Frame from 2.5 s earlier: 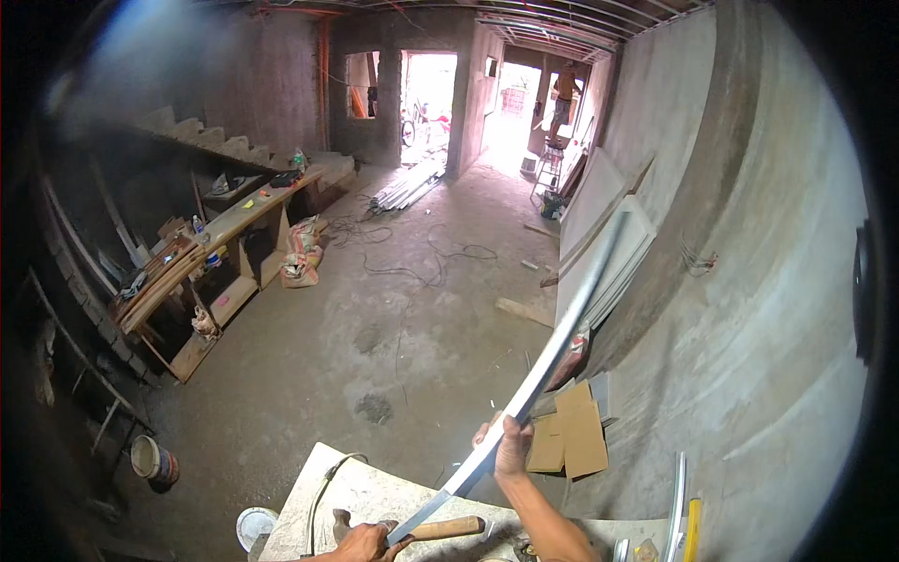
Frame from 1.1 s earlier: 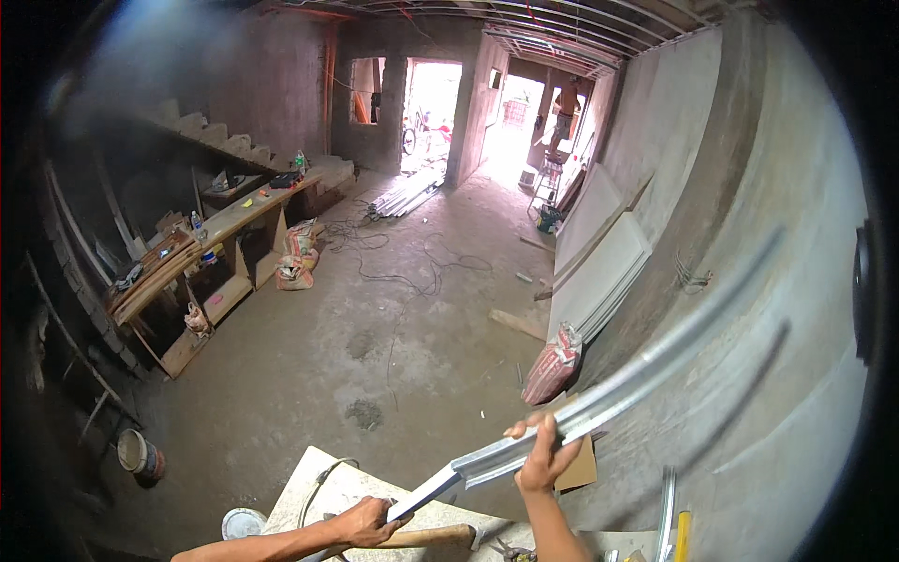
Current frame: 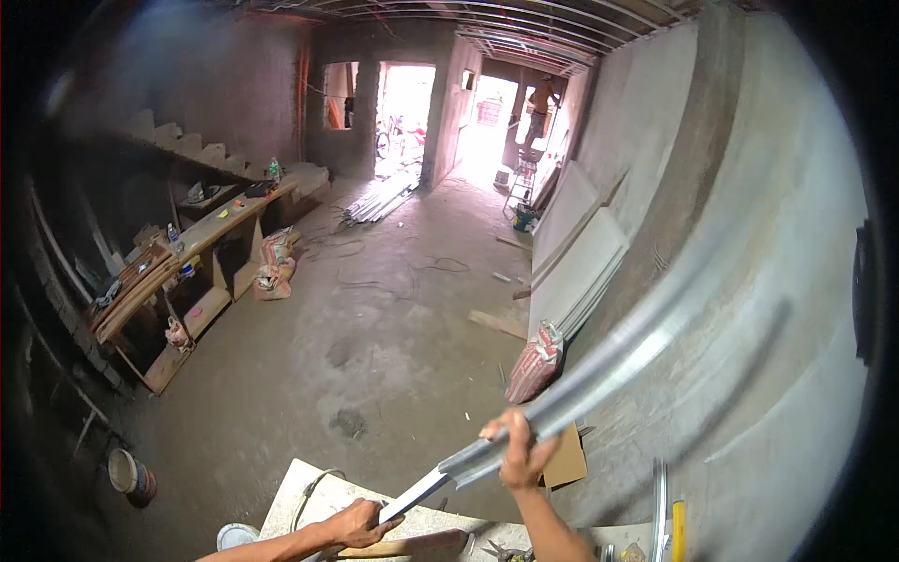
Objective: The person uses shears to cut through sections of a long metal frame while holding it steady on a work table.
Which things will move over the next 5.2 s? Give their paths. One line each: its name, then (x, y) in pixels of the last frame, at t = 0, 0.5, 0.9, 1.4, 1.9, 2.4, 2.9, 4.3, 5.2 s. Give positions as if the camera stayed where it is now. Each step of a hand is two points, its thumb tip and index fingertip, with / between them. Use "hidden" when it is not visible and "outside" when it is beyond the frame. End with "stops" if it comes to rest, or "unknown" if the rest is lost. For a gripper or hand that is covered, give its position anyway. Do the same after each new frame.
shorter silver metal channel: (360, 528) (369, 554) (341, 544) outside (355, 554) (303, 487) (267, 495) (324, 485) (336, 493)
longer silver metal channel: (618, 358) (451, 380) (518, 414) (386, 411) (527, 375) (655, 439) outside (657, 525) (657, 525)
yellow-handled metal shears: (508, 554) (508, 554) (508, 554) (508, 554) (508, 554) (508, 554) (508, 554) (490, 560) (403, 516)
left hand: (401, 518)/(375, 524) (413, 545)/(387, 548) (403, 527)/(378, 534) (392, 560)/(374, 559) (379, 556)/outside (315, 505)/(308, 503) (296, 472)/(280, 447) (366, 465)/(353, 469) (373, 472)/(362, 470)
right hand: (510, 413)/(512, 415) (443, 399)/(447, 398) (502, 409)/(496, 414) (398, 429)/(391, 425) (506, 410)/(549, 386) (630, 554)/(649, 518) outside outside/(533, 559) (468, 543)/(467, 517)

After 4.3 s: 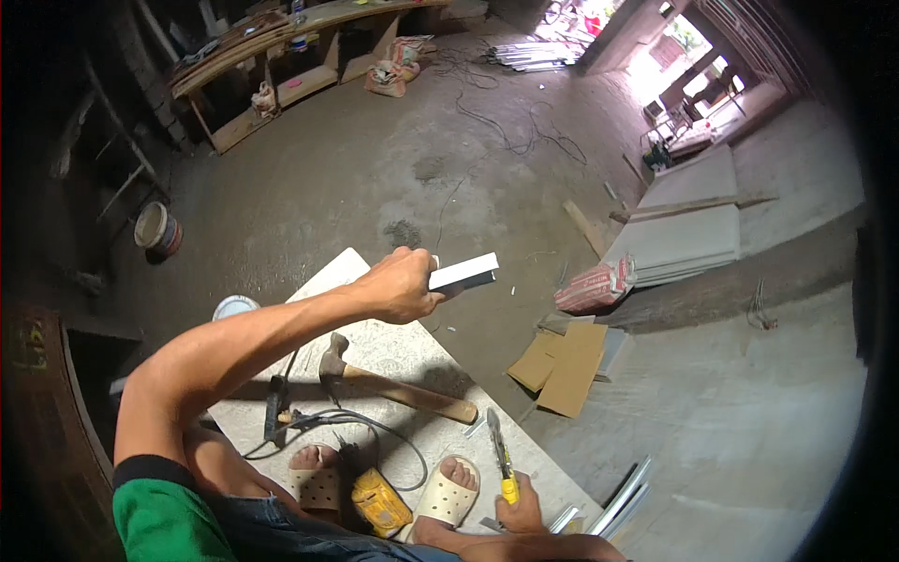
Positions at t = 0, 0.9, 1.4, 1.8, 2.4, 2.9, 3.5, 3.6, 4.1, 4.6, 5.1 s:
shorter silver metal channel: (386, 292) (391, 307) (387, 314) (379, 334) (369, 342) (351, 356) (360, 307) (357, 312) (371, 328) (372, 331) (370, 337)
yellow-handled metal shears: (504, 464) (492, 381) (483, 377) (466, 379) (458, 382) (455, 375) (471, 361) (474, 364) (485, 380) stops
left hand: (450, 291)/(429, 288) (447, 302)/(434, 294) (445, 307)/(425, 304) (432, 322)/(420, 320) (423, 332)/(412, 327) (420, 336)/(408, 332) (452, 271)/(427, 294) (454, 271)/(425, 295) (468, 297)/(434, 305) (470, 302)/(439, 311) (466, 311)/(435, 317)
right hand: (502, 496)/(514, 475) (495, 432)/(506, 403) (485, 426)/(495, 402) (466, 417)/(485, 400) (461, 417)/(475, 399) (459, 403)/(473, 386) (481, 402)/(495, 385) (483, 408)/(498, 384) (484, 418)/(500, 385) stops

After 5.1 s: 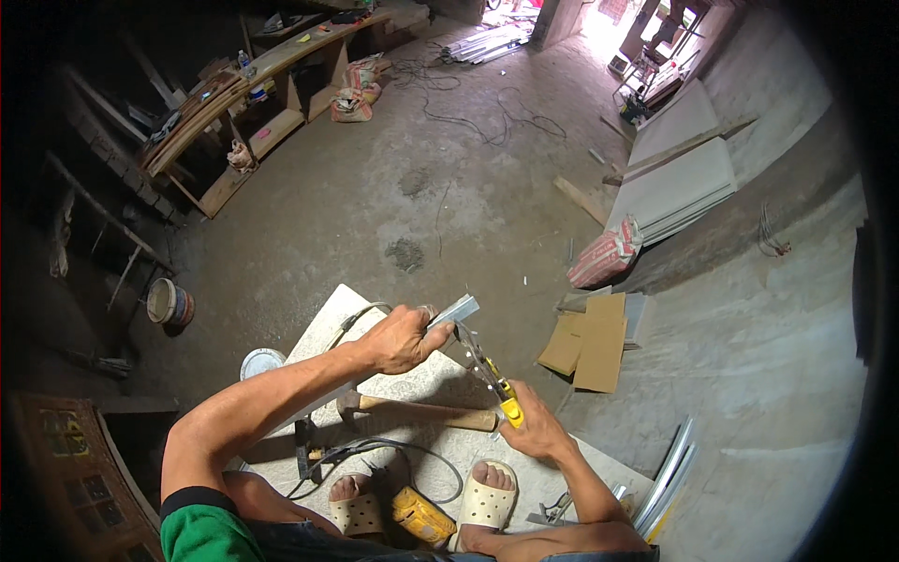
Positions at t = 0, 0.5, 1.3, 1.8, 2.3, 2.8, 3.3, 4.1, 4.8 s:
shorter silver metal channel: (365, 368) (376, 369) (391, 379) (365, 366) (363, 365) (356, 374) (357, 371) (391, 382) (416, 382)
yellow-handled metal shears: (496, 382) (496, 379) (503, 381) (479, 385) (486, 384) (482, 390) (487, 375) (513, 398) (544, 414)
left hand: (450, 323)/(424, 334) (449, 350)/(435, 329) (449, 350)/(447, 338) (429, 323)/(416, 317) (443, 329)/(418, 321) (435, 340)/(407, 331) (446, 372)/(424, 358) (465, 364)/(457, 339) (478, 340)/(468, 323)
right hand: (503, 417)/(508, 379) (499, 407)/(506, 387) (500, 404)/(513, 399) (483, 423)/(496, 393) (488, 429)/(512, 388) (486, 434)/(502, 404) (488, 402)/(507, 364) (509, 436)/(527, 396) (533, 446)/(544, 453)

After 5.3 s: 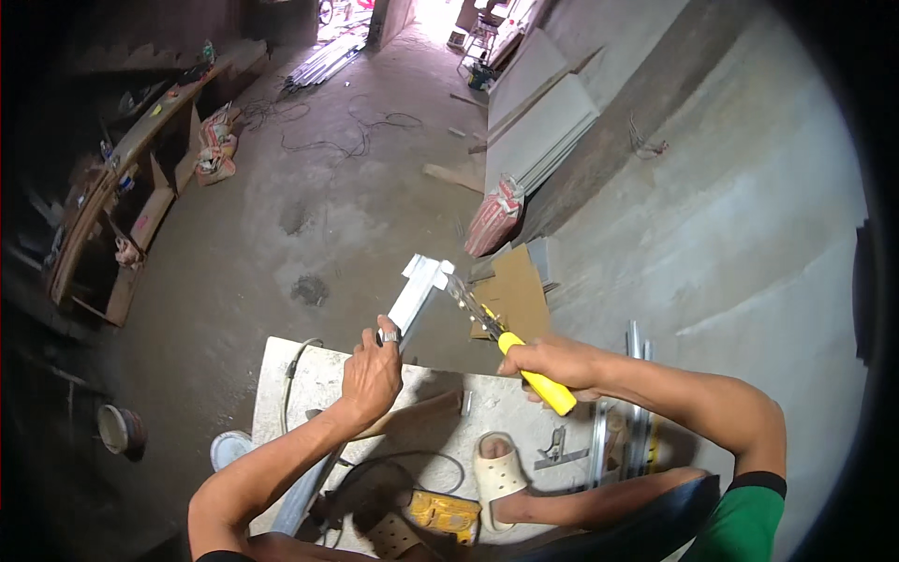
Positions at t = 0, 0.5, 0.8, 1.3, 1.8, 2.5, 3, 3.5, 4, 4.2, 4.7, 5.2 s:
shorter silver metal channel: (354, 410) (254, 375) (220, 414) (239, 429) (255, 412) (260, 412) (261, 414) (276, 412) (271, 411) (272, 414) (262, 410) (271, 415)
yellow-handled metal shears: (500, 333) (363, 337) (269, 347) (225, 330) (267, 309) (272, 309) (286, 303) (284, 300) (284, 308) (284, 312) (284, 320) (297, 305)
left hand: (390, 352)/(383, 315) (302, 300)/(283, 305) (256, 355)/(217, 356) (285, 376)/(243, 357) (306, 364)/(262, 340) (303, 365)/(266, 351) (296, 366)/(264, 354) (320, 364)/(294, 352) (311, 372)/(283, 353) (308, 371)/(279, 352) (301, 364)/(272, 349) (306, 369)/(281, 357)
right hand: (503, 367)/(514, 374) (335, 377)/(340, 365) (235, 405)/(241, 361) (189, 392)/(229, 313) (215, 361)/(218, 297) (210, 357)/(232, 290) (230, 339)/(230, 304) (216, 375)/(227, 340) (232, 375)/(247, 341) (233, 370)/(249, 336) (231, 354)/(252, 318) (235, 355)/(252, 314)

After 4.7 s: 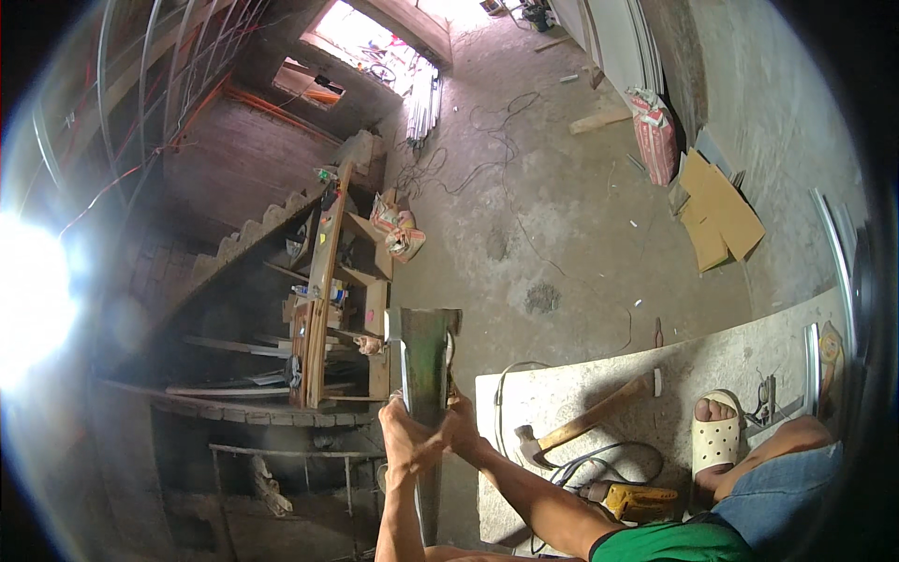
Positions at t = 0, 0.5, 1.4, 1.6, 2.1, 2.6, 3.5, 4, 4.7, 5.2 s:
shorter silver metal channel: (426, 447) (432, 449) (435, 449) (438, 448) (417, 447) (328, 463) (429, 480) (460, 479) (471, 488) (476, 486)
yellow-handled metal shears: (451, 372) (457, 358) (462, 356) (464, 355) (490, 351) (512, 226) (653, 288) (653, 306) (649, 315) (640, 320)
left hand: (448, 410)/(430, 403) (452, 412)/(438, 407) (453, 412)/(441, 404) (453, 411)/(442, 405) (450, 408)/(425, 400) (334, 436)/(285, 414) (468, 459)/(441, 439) (505, 469)/(485, 438) (520, 469)/(508, 433) (526, 466)/(514, 432)
right hand: (416, 410)/(424, 382) (417, 411)/(424, 378) (424, 406)/(429, 372) (425, 412)/(428, 380) (459, 372)/(471, 372) (528, 262)/(537, 233) (723, 305)/(666, 267) (734, 309)/(681, 282) (711, 300)/(674, 277) (683, 310)/(684, 254)

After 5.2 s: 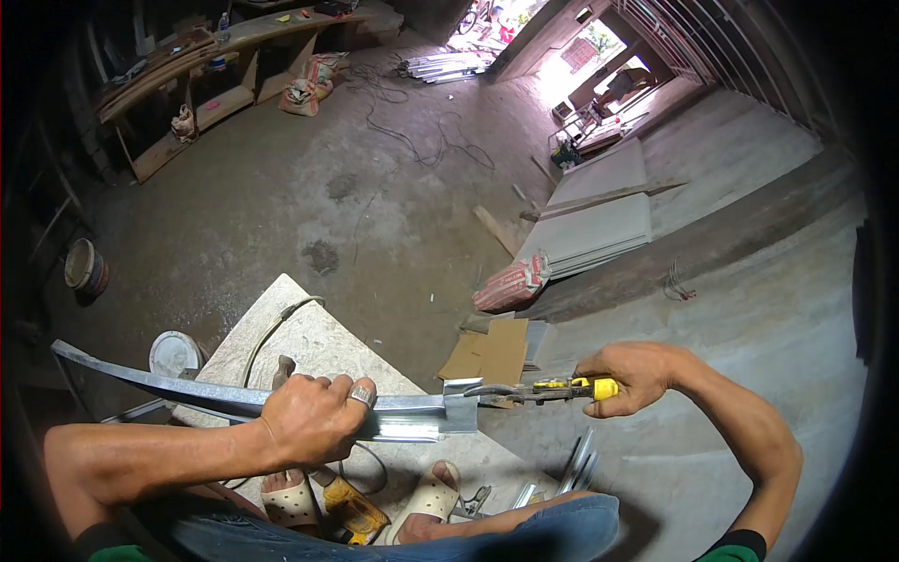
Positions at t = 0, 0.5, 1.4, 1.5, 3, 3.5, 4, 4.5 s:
shorter silver metal channel: (267, 407) (262, 413) (265, 423) (264, 423) (271, 448) stops
yellow-handled metal shears: (545, 392) (538, 399) (537, 416) (537, 416) (527, 446) (517, 446) (516, 437) (527, 448)
left hand: (345, 424)/(357, 382) (344, 429)/(356, 390) (348, 436)/(359, 402) (348, 437)/(357, 403) (347, 464)/(353, 438) (346, 469)/(352, 444) (342, 461)/(351, 435) (341, 465)/(347, 446)
right hand: (592, 410)/(600, 388) (582, 417)/(602, 392) (573, 440)/(589, 407) (572, 440)/(590, 408) (577, 464)/(546, 443) (566, 455)/(557, 432) (557, 447)/(547, 422) (571, 464)/(550, 442)

